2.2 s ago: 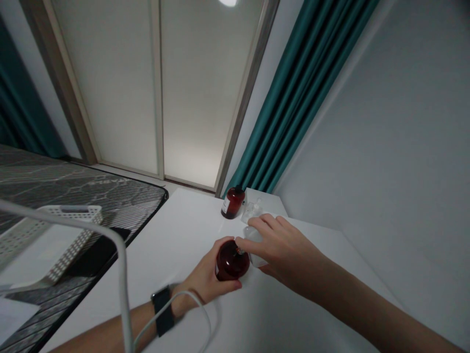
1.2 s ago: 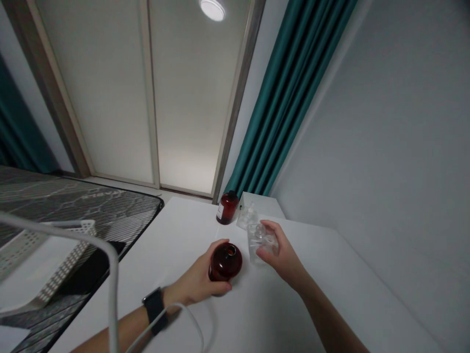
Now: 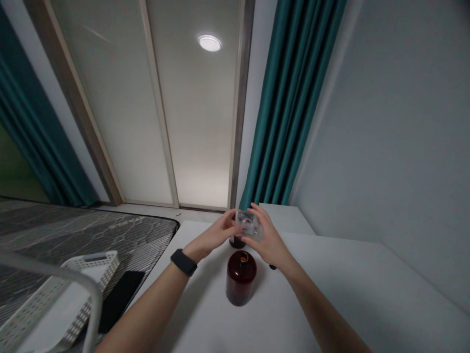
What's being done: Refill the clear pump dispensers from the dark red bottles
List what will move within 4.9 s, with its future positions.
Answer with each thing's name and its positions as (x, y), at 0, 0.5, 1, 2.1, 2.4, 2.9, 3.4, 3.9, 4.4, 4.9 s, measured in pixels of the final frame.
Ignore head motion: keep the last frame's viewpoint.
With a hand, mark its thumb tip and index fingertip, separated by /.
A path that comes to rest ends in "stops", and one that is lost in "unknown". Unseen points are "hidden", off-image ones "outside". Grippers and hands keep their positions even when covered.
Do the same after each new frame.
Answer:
left hand: (244, 227)/(243, 212) (242, 240)/(242, 212) (238, 244)/(243, 219) (241, 247)/(246, 218) (241, 246)/(246, 218) (242, 245)/(246, 217) (240, 246)/(245, 217) stops
right hand: (243, 236)/(247, 210) (251, 231)/(252, 208) (251, 240)/(255, 209) (254, 246)/(255, 212) stops

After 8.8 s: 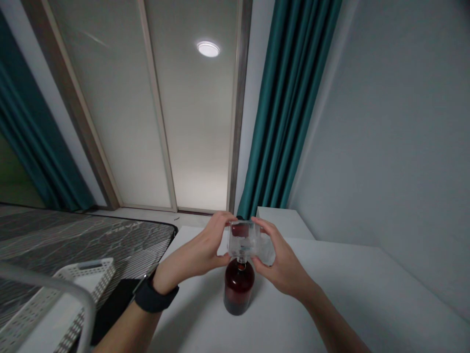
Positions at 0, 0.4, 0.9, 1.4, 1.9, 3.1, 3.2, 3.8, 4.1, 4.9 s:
left hand: (228, 252)/(242, 224) (227, 252)/(241, 227) (230, 253)/(242, 226) (230, 253)/(242, 227) (232, 254)/(245, 222) (230, 256)/(233, 232) (229, 257)/(231, 232) (228, 262)/(231, 237) (228, 268)/(231, 242) (229, 275)/(231, 245)

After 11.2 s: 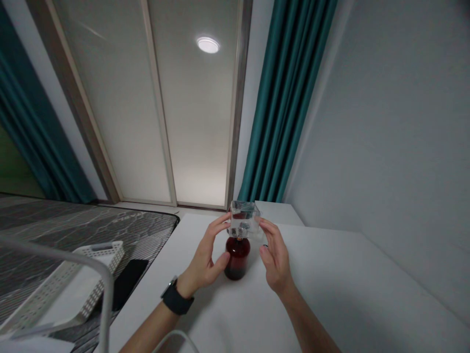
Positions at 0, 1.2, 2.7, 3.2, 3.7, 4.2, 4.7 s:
dark red bottle: (236, 257) (236, 257) (239, 258) (258, 253) (253, 254) (244, 257) (244, 255)
clear square dispenser bottle: (244, 220) (243, 220) (212, 250) (225, 263) (222, 264) (216, 253) (214, 249)
left hand: (230, 252)/(232, 225) (230, 241)/(232, 217) (214, 253)/(210, 236) (219, 267)/(220, 245) (217, 266)/(218, 244) (212, 256)/(208, 236) (212, 253)/(204, 227)
right hand: (262, 245)/(259, 224) (253, 239)/(255, 217) (235, 265)/(249, 233) (253, 261)/(263, 234) (248, 261)/(261, 234) (250, 267)/(255, 237) (260, 249)/(261, 242)

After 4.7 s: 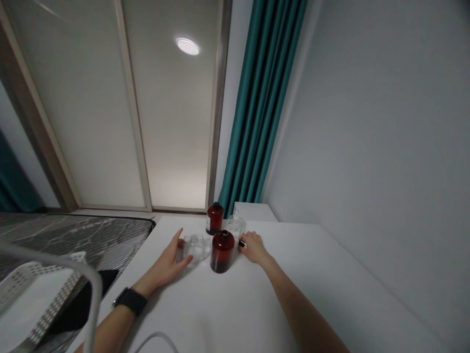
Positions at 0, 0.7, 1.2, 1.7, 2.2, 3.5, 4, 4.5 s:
dark red bottle: (222, 252) (222, 252) (223, 254) (221, 257) (223, 256) (223, 259) (222, 262) (223, 264)
small black bottle cap: (242, 244) (242, 227) (224, 233) (224, 235) (224, 237) (227, 240) stops
left hand: (190, 252)/(182, 228) (222, 250)/(219, 226) (222, 255)/(223, 234) (223, 255)/(222, 234) (222, 258)/(222, 234) (221, 260)/(222, 238) (221, 261)/(222, 241) (223, 262)/(224, 244)
right hand: (237, 245)/(238, 239) (240, 230)/(238, 225) (227, 238)/(226, 235) (227, 239)/(221, 236) (228, 239)/(225, 239) (230, 241)/(222, 236) (229, 242)/(222, 239) (230, 245)/(223, 238)

